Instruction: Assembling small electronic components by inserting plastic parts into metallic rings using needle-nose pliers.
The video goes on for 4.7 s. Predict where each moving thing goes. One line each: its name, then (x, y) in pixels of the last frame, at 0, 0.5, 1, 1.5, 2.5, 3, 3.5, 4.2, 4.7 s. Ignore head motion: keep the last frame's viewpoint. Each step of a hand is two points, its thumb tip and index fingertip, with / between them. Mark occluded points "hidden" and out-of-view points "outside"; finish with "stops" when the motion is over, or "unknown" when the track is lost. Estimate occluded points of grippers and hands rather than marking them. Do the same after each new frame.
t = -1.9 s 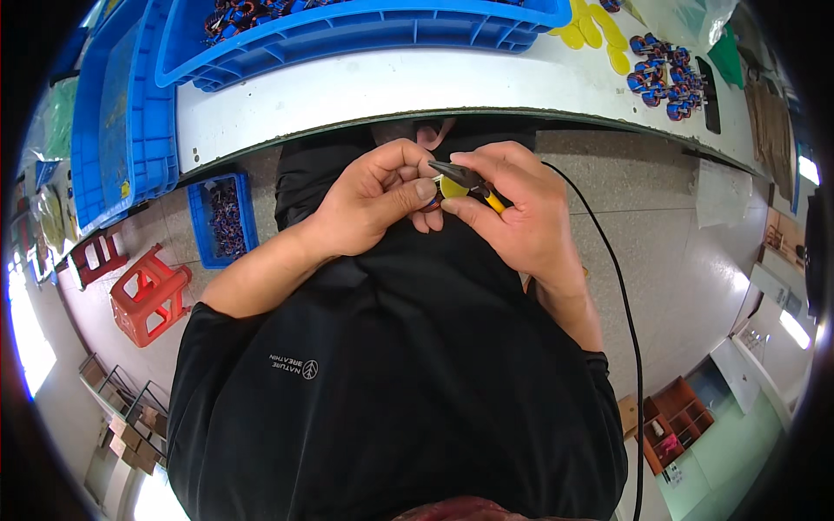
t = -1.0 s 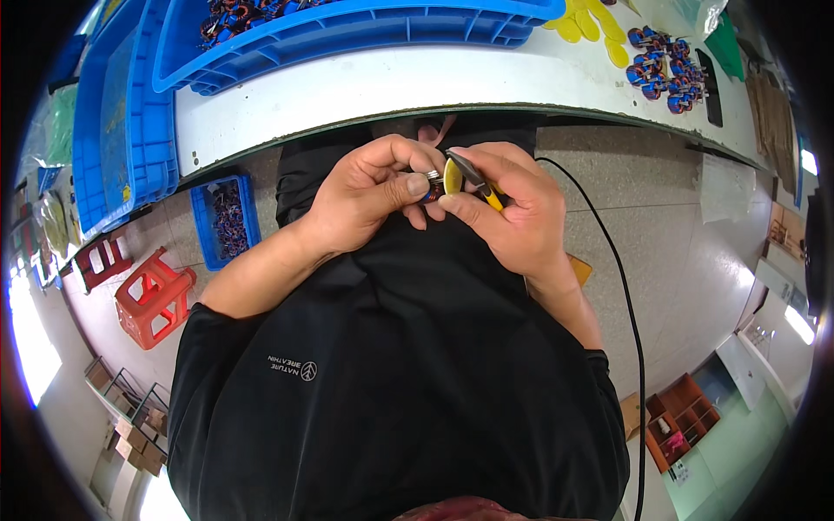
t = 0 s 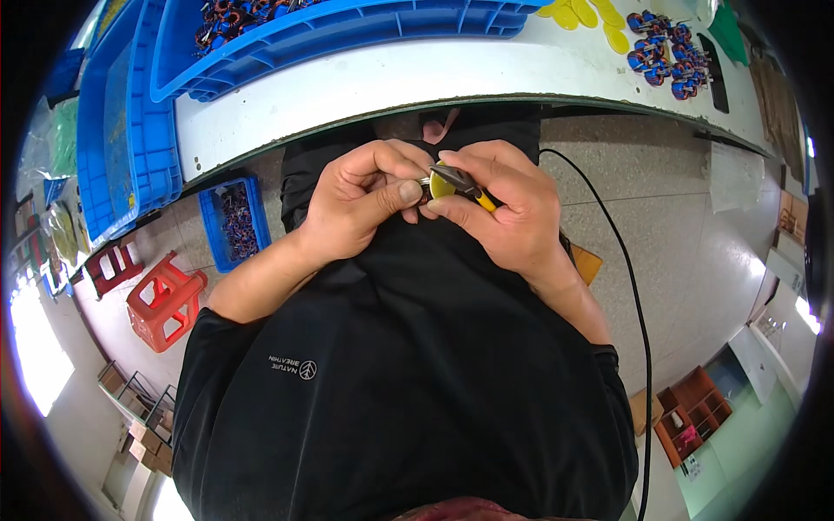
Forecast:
yellow-handled needle-nose pliers: (465, 186) (465, 187) (474, 187) (468, 197) (487, 183) (477, 172) (466, 169) (464, 189) (459, 192)
blue copper-wound ring coil: (421, 193) (419, 193) (427, 192) (423, 195) (432, 183) (428, 171) (411, 169) (412, 187) (411, 188)
yellow plastic disc: (439, 185) (439, 187) (448, 181) (442, 188) (458, 179) (451, 167) (421, 154) (417, 164) (410, 171)
left hand: (412, 189)/(415, 182) (417, 178)/(424, 177) (428, 186)/(437, 180) (424, 186)/(434, 181) (430, 192)/(446, 163) (435, 193)/(447, 149) (422, 174)/(419, 140) (420, 197)/(426, 169) (416, 190)/(424, 175)

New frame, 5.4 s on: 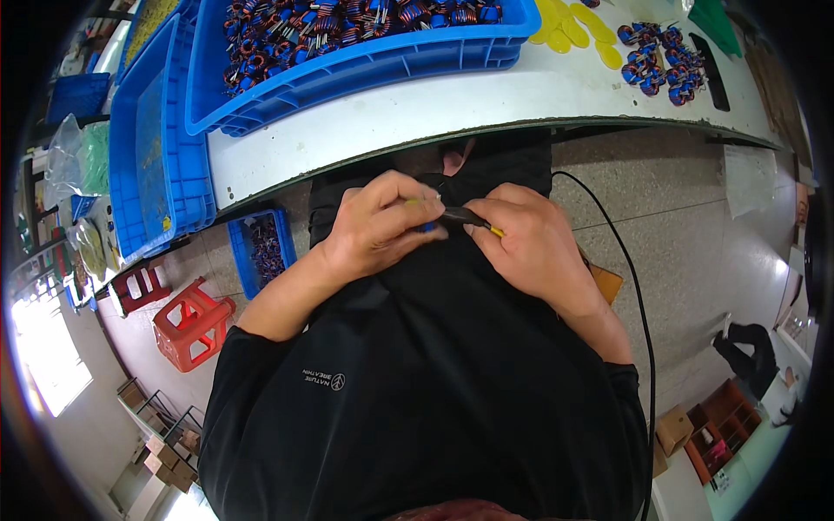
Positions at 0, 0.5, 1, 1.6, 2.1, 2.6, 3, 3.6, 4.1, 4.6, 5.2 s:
yellow-handled needle-nose pliers: (473, 219) (489, 204) (465, 194) (465, 220) (475, 227) (475, 180) (468, 189) (468, 195) (477, 218) (482, 194) (438, 180)
blue copper-wound ring coil: (425, 223) (414, 202) (416, 187) (424, 209) (435, 212) (422, 198) (425, 206) hidden hidden (348, 192) (154, 209)
yellow plastic disc: (420, 204) (420, 184) (422, 174) (442, 194) (442, 199) (423, 182) (429, 194) (424, 193) (431, 218) (355, 180) (152, 206)
left hand: (434, 229)/(438, 211) (423, 213)/(424, 187) (426, 211)/(419, 166) (439, 227)/(429, 184) (436, 228)/(435, 186) (415, 190)/(428, 157) (416, 197)/(438, 172) (424, 197)/(444, 174) (424, 216)/(441, 196) (347, 193)/(344, 149) (151, 207)/(152, 193)
right hand: (483, 227)/(475, 208) (493, 223)/(489, 205) (438, 214)/(442, 182) (441, 220)/(442, 194) (442, 233)/(443, 198) (472, 196)/(467, 166) (470, 200)/(463, 171) (471, 206)/(467, 183) (483, 219)/(481, 203) (472, 200)/(467, 181) (431, 187)/(422, 167)

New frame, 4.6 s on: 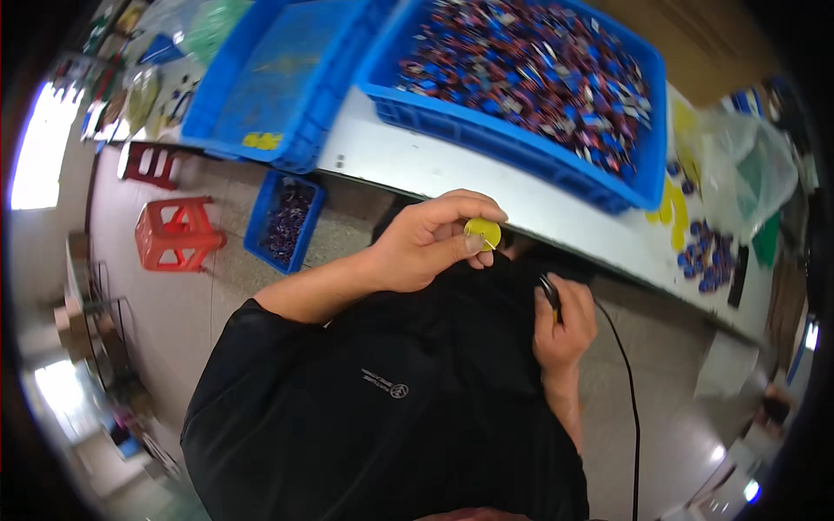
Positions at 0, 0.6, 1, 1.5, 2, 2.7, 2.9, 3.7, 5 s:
yellow-handled needle-nose pliers: (551, 296) (526, 267) (529, 257) (530, 252) (514, 253) (528, 285) (533, 285) (553, 267) (519, 295)
blue copper-wound ring coil: (478, 242) (242, 113) hidden hidden hidden hidden hidden hidden hidden
yellow plastic disc: (482, 234) (243, 109) (242, 133) (248, 140) (238, 136) stops
blue copper-wound ring coil: hidden hidden hidden hidden hidden hidden hidden (513, 210) (502, 271)
left hand: (476, 242)/(497, 209) (241, 109)/(250, 97) (241, 131)/(254, 126) (242, 138)/(257, 130) (258, 84)/(275, 63) (468, 20)/(477, 13) (469, 14)/(481, 7) (511, 220)/(528, 193) (503, 284)/(526, 263)
right hand: (540, 295)/(548, 280) (516, 269)/(520, 251) (518, 261)/(522, 243) (521, 255)/(524, 237) (506, 255)/(511, 234) (527, 292)/(541, 279) (530, 290)/(545, 278) (536, 272)/(543, 253) (510, 304)/(513, 296)

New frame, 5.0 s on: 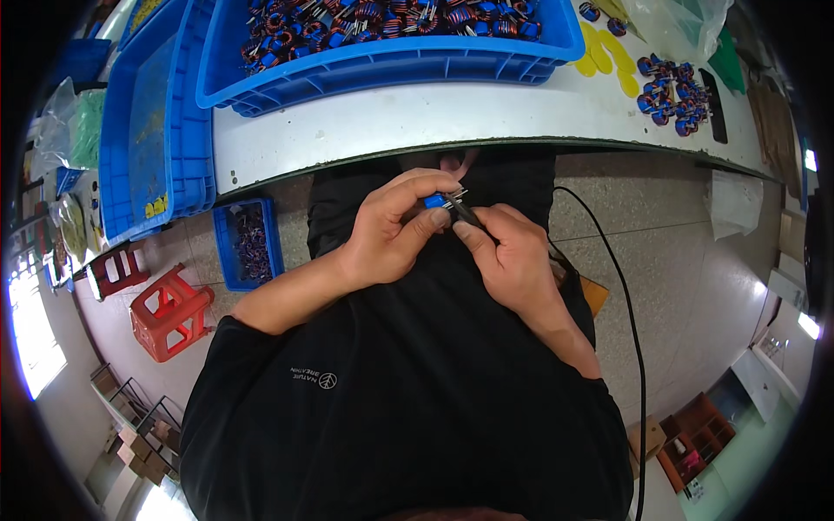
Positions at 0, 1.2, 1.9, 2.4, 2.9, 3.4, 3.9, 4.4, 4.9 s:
yellow-handled needle-nose pliers: (469, 218) (477, 210) (478, 227) (479, 220) (477, 232) (472, 222) (490, 206) (498, 212) (567, 158)
blue copper-wound ring coil: (435, 202) (439, 204) (439, 224) (445, 214) (442, 217) (441, 206) (448, 210) (454, 211) (446, 202)
left hand: (444, 214)/(458, 181) (430, 191)/(465, 186) (431, 204)/(465, 210) (437, 201)/(467, 196) (438, 216)/(463, 201) (431, 198)/(459, 188) (445, 192)/(478, 201) (445, 195)/(476, 197) (444, 197)/(466, 184)
right hand: (464, 232)/(464, 221) (472, 219)/(473, 201) (473, 228)/(482, 215) (469, 231)/(473, 217) (465, 243)/(472, 236) (474, 232)/(481, 225) (475, 210)/(478, 199) (477, 216)/(480, 205) (543, 160)/(547, 145)

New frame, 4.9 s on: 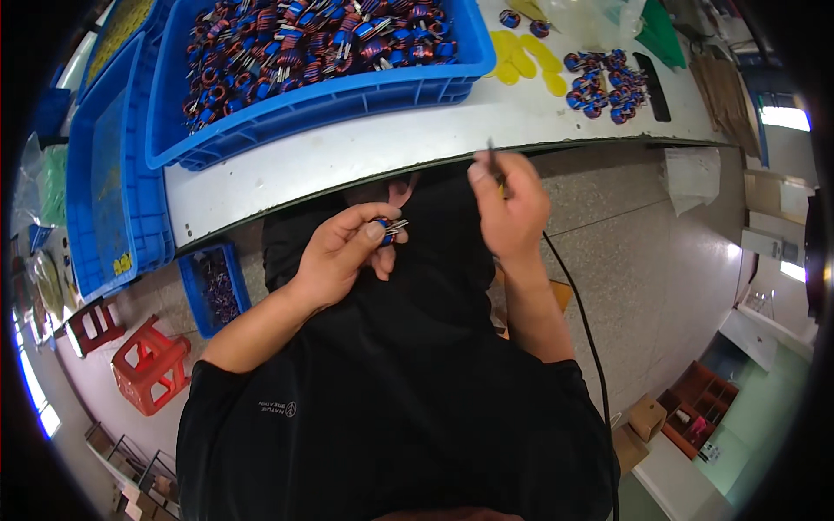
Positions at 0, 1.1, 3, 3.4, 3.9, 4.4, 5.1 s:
yellow-handled needle-nose pliers: (496, 171) (479, 176) (430, 240) (432, 240) (432, 239) (423, 242) (432, 232)
yellow plastic disc: hidden (440, 176) (400, 216) (398, 220) (402, 210) (397, 213) (397, 218)
left hand: (380, 227)/(401, 211) (388, 220)/(401, 193) (375, 232)/(385, 225) (366, 222)/(387, 225) (374, 217)/(388, 207) (378, 219)/(386, 203) (377, 230)/(378, 210)
right hand: (473, 176)/(476, 160) (460, 183)/(463, 172) (415, 240)/(410, 221) (415, 244)/(411, 223) (415, 231)/(412, 217) (410, 233)/(404, 220) (399, 247)/(402, 225)

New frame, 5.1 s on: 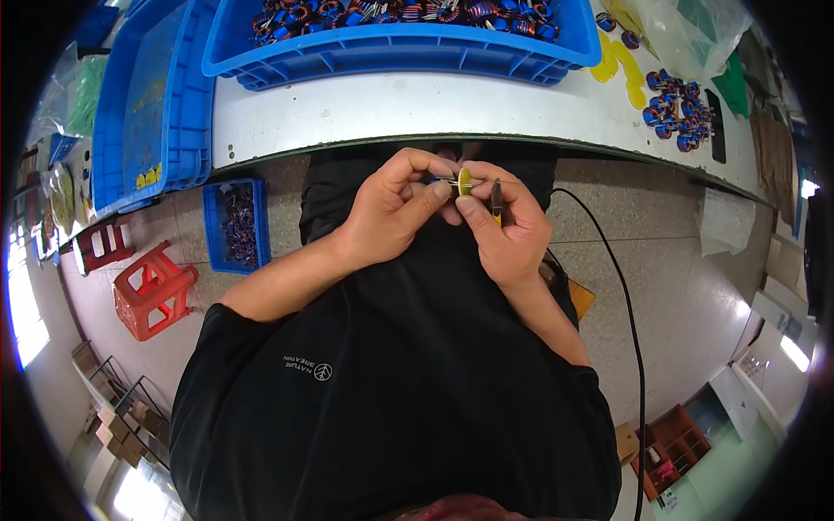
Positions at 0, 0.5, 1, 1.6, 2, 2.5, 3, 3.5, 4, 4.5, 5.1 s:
yellow-handled needle-nose pliers: (496, 204) (493, 226) (494, 232) (495, 239) (506, 231) (505, 235) (498, 239) (492, 254) (495, 256) (482, 266) (464, 275)
blue copper-wound ring coil: (437, 186) (441, 196) (440, 205) (447, 211) (451, 210) (451, 213) hidden hidden hidden hidden hidden
yellow plastic disc: (464, 182) (466, 198) (468, 206) (471, 214) (475, 211) (476, 215) (471, 219) (471, 226) (471, 231) (468, 235) (452, 239)
left hand: (445, 190)/(449, 170) (446, 200)/(456, 185) (452, 211)/(460, 201) (452, 215)/(462, 207) (460, 208)/(470, 205) (455, 219)/(467, 210) (457, 219)/(464, 216) (454, 224)/(465, 217) (453, 232)/(462, 226) (452, 235)/(461, 231) (436, 241)/(445, 234)
right hand: (460, 212)/(468, 191) (463, 222)/(474, 207) (467, 229)/(471, 208) (471, 231)/(474, 206) (474, 236)/(477, 207) (473, 237)/(478, 207) (469, 239)/(472, 213) (469, 240)/(471, 218) (469, 249)/(472, 225) (470, 247)/(468, 225) (454, 249)/(456, 230)

